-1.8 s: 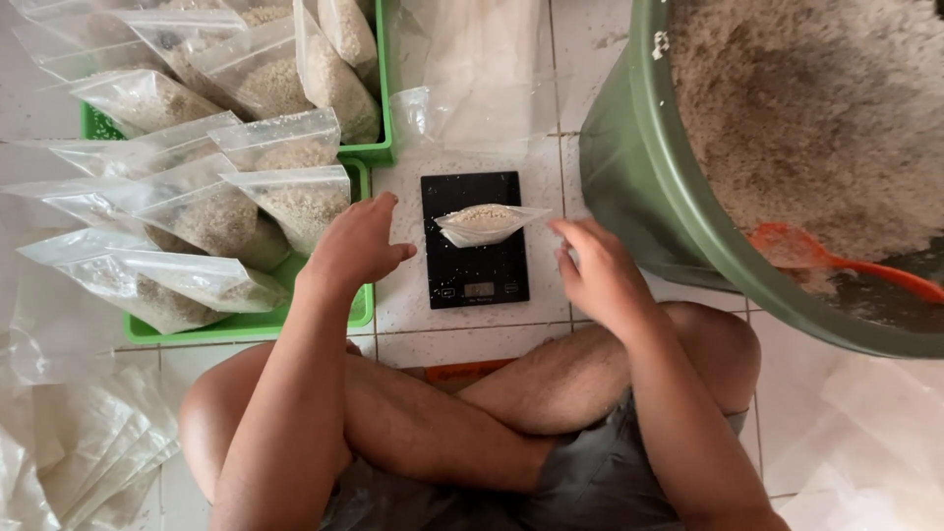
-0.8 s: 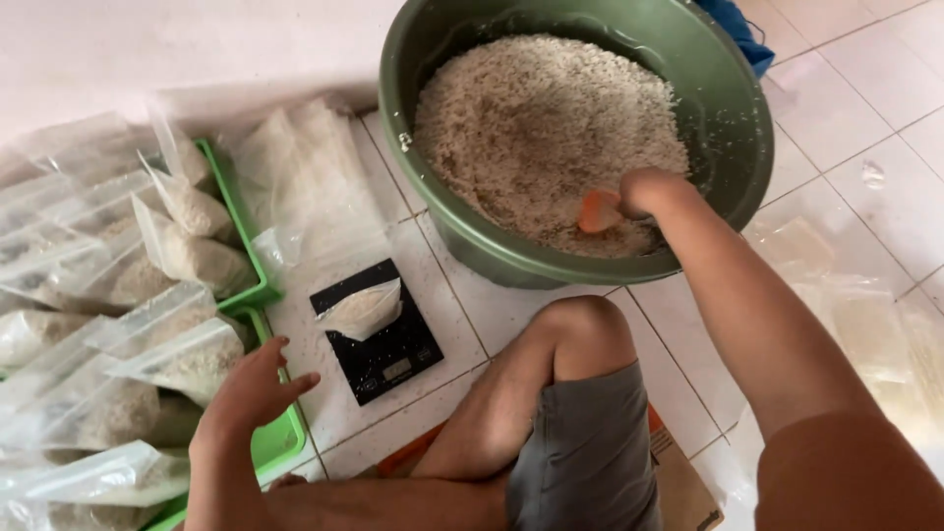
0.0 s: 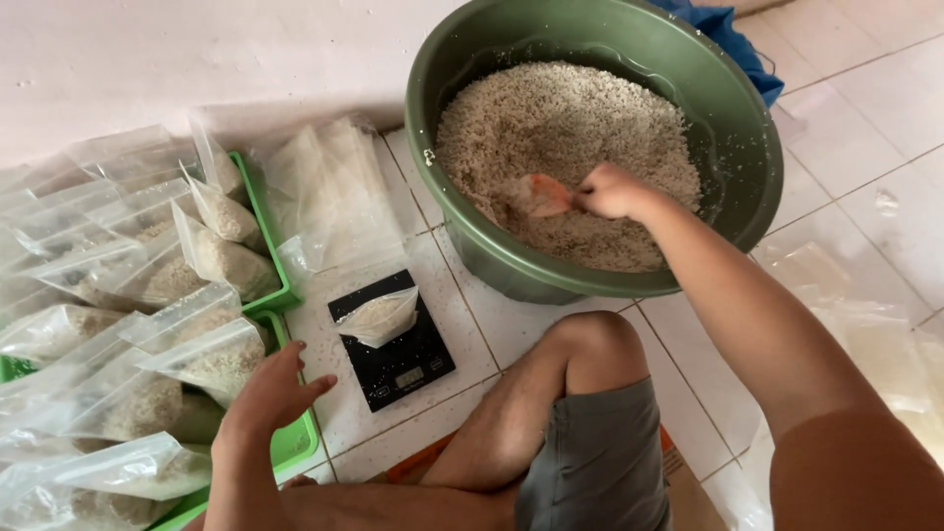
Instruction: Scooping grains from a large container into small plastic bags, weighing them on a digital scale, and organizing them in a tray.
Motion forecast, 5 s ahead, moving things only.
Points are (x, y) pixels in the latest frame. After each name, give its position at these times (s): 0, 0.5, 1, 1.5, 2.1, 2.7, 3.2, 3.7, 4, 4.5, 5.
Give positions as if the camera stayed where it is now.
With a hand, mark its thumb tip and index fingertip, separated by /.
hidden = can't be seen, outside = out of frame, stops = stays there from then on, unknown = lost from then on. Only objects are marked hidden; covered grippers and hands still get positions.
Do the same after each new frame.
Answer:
orange plastic scoop: (546, 193) (573, 172) (472, 228) (418, 262) (391, 274) (367, 299) (374, 286) (387, 268) (395, 239) (539, 111) (541, 153)
left hand: (330, 382)/(299, 350) (332, 348)/(320, 315) (381, 357)/(363, 309) (370, 310)/(375, 320) (389, 325)/(364, 301) (393, 323)/(364, 299) (389, 336)/(372, 304) (395, 335)/(373, 314) (394, 336)/(375, 314) (362, 311)/(360, 310) (374, 319)/(360, 312)
right hand: (570, 199)/(578, 209) (617, 182)/(622, 187) (533, 234)/(532, 245) (472, 270)/(469, 269) (439, 281)/(439, 276) (426, 279)/(412, 275) (425, 277)/(421, 271) (436, 269)/(436, 259) (451, 249)/(449, 243) (580, 129)/(575, 119) (579, 176)/(577, 179)

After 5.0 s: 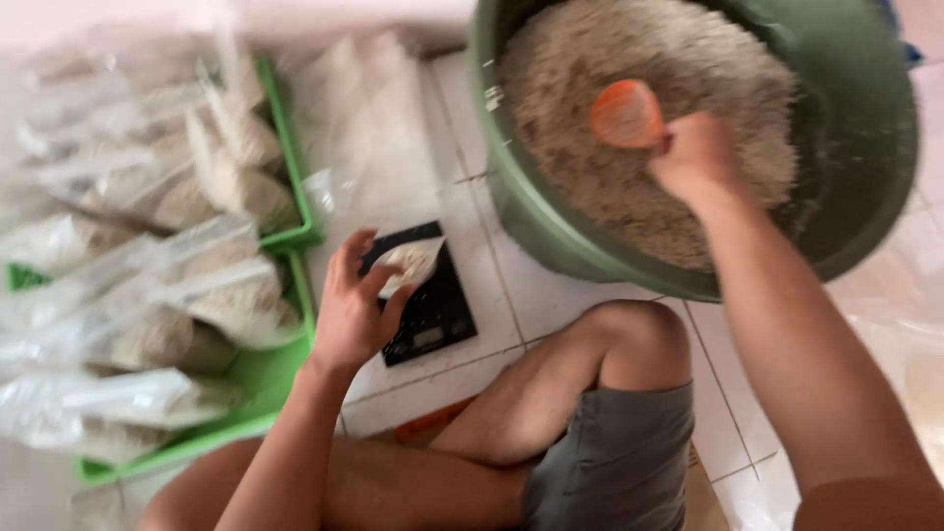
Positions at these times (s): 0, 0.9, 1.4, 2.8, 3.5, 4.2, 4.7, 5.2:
orange plastic scoop: (630, 117) (593, 161) (639, 94) (416, 250) (622, 76) (563, 98) (607, 82) (435, 241)
small clear zip bag of grains: (409, 265) (407, 275) (407, 275) (403, 274) (389, 284) (380, 266) (398, 279) (405, 276)
left hand: (414, 283)/(399, 273) (422, 312)/(351, 232) (336, 275)/(321, 260) (383, 263)/(368, 255) (424, 292)/(335, 291) (419, 249)/(341, 259) (435, 280)/(358, 267) (445, 286)/(357, 265)
right hand: (666, 150)/(661, 153) (621, 180)/(625, 179) (686, 140)/(682, 123) (476, 252)/(450, 243) (671, 117)/(666, 108) (599, 124)/(596, 118) (668, 133)/(655, 115) (496, 276)/(487, 259)

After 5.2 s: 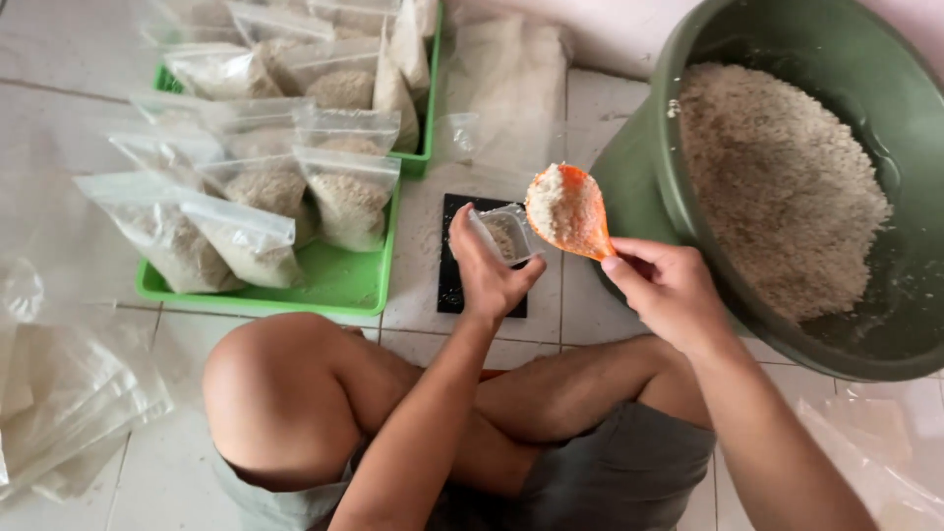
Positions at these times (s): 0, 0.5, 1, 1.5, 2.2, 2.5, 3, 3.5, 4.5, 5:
orange plastic scoop: (569, 212) (544, 228) (561, 217) (706, 188) (758, 167) (657, 206) (548, 226) (598, 217) (753, 169) (699, 207)
left hand: (536, 261)/(472, 206) (539, 263)/(477, 204) (538, 264)/(469, 206) (536, 268)/(462, 216) (536, 262)/(461, 213) (536, 259)/(473, 209) (548, 260)/(474, 208) (546, 271)/(476, 203) (525, 247)/(507, 182) (539, 239)/(505, 183)
right hand: (612, 266)/(606, 248) (589, 268)/(583, 245) (616, 271)/(612, 242) (739, 220)/(732, 236) (796, 223)/(791, 207) (710, 271)/(701, 243) (593, 270)/(587, 240) (633, 268)/(632, 248) (784, 222)/(777, 213) (722, 229)/(720, 233)

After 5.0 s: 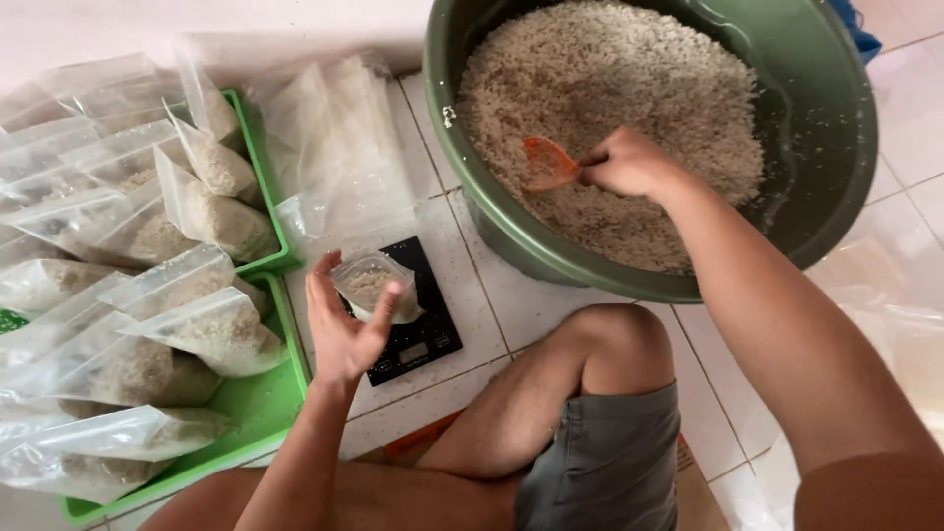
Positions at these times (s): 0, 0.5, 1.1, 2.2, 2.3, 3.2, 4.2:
orange plastic scoop: (547, 164) (557, 120) (420, 239) (443, 194) (509, 131) (624, 218) (608, 220)
left hand: (398, 286)/(340, 252) (345, 278)/(337, 251) (306, 273)/(335, 244) (362, 290)/(340, 244) (371, 303)/(341, 244) (382, 300)/(352, 255) (379, 334)/(353, 263)
right hand: (576, 174)/(581, 176) (607, 150)/(610, 136) (479, 269)/(470, 252) (509, 236)/(498, 207) (572, 191)/(566, 161) (637, 211)/(635, 184) (431, 307)/(422, 268)

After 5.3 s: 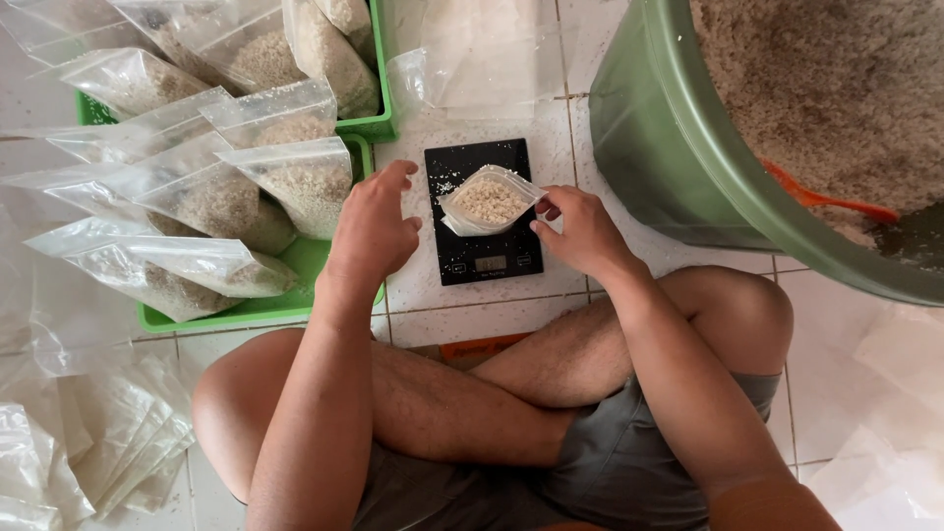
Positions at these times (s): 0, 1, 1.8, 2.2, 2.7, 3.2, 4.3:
left hand: (415, 224)/(412, 174) (487, 236)/(490, 148) (456, 205)/(469, 170) (454, 208)/(464, 168) (440, 196)/(445, 170) (473, 203)/(480, 151) (447, 191)/(442, 187)
right hand: (538, 227)/(537, 206) (496, 229)/(513, 161) (543, 193)/(540, 191) (550, 197)/(546, 198) (537, 195)/(531, 200) (525, 196)/(533, 177) (523, 192)/(525, 183)

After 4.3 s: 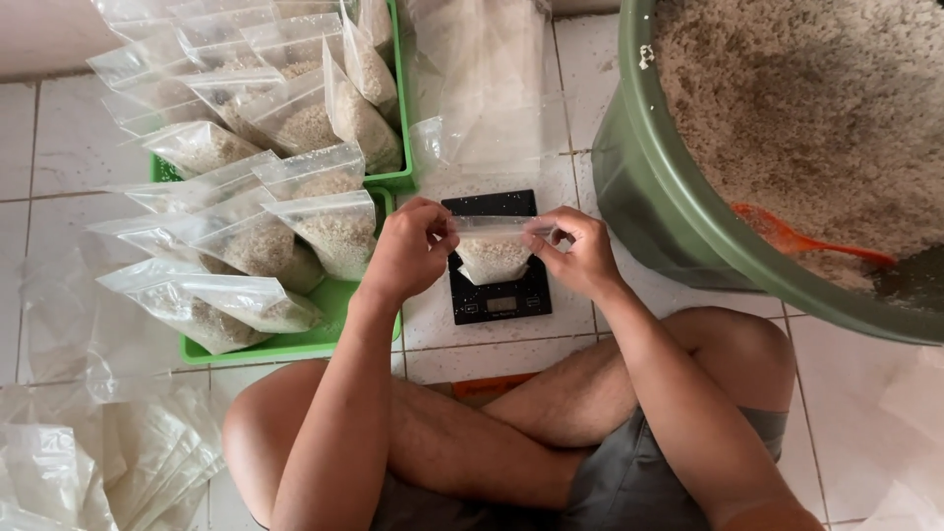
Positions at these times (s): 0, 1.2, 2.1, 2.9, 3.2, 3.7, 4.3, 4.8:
small clear zip bag of grains: (493, 251) (496, 251) (501, 259) (503, 264) (505, 264) (511, 260) stops
left hand: (454, 237)/(449, 233) (467, 244)/(458, 209) (483, 257)/(478, 213) (497, 261)/(483, 219) (493, 259)/(487, 220) (498, 259)/(496, 218) (496, 259)/(492, 216) (492, 262)/(494, 210)
right hand: (522, 235)/(524, 227) (525, 241)/(525, 233) (520, 249)/(520, 245) (507, 261)/(510, 251) (515, 257)/(516, 249) (527, 255)/(529, 250) (542, 256)/(546, 249) (548, 251)/(550, 248)

